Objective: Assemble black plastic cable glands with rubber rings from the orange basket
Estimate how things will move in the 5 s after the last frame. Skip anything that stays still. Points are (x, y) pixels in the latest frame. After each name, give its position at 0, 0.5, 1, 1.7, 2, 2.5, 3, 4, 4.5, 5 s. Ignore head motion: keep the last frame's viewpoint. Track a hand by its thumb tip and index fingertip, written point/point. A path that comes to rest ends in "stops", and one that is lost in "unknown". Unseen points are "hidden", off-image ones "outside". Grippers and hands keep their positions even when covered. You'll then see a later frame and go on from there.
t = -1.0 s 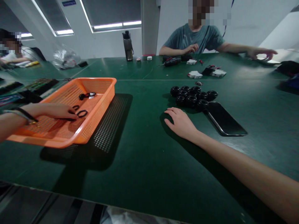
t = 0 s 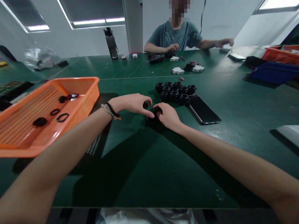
black threaded cable gland body: (157, 111) (158, 112) (150, 118) (161, 102) (154, 110) stops
black domed gland cap: (146, 105) (138, 114) (135, 110) (146, 116) (145, 113) (144, 109) stops
left hand: (150, 118)/(149, 109) (141, 119)/(142, 113) (142, 116)/(140, 108) (153, 122)/(151, 114) (153, 118)/(147, 109) (148, 108)/(148, 110) (148, 109)/(148, 108) (148, 108)/(148, 110) stops
right hand: (158, 112)/(151, 110) (157, 112)/(152, 109) (147, 120)/(146, 110) (158, 104)/(158, 99) (154, 115)/(149, 106) stops

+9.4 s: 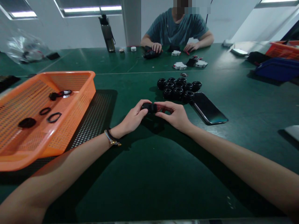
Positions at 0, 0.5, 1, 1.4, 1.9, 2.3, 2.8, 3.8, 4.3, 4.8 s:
black threaded cable gland body: (154, 108) (151, 114) stops
black domed gland cap: (147, 108) (143, 114) stops
left hand: (147, 110)/(151, 104) (145, 116)/(147, 111) stops
right hand: (155, 114)/(151, 105) (152, 118)/(148, 111) (151, 120)/(147, 113) (152, 120)/(148, 110) (151, 119)/(148, 112) stops

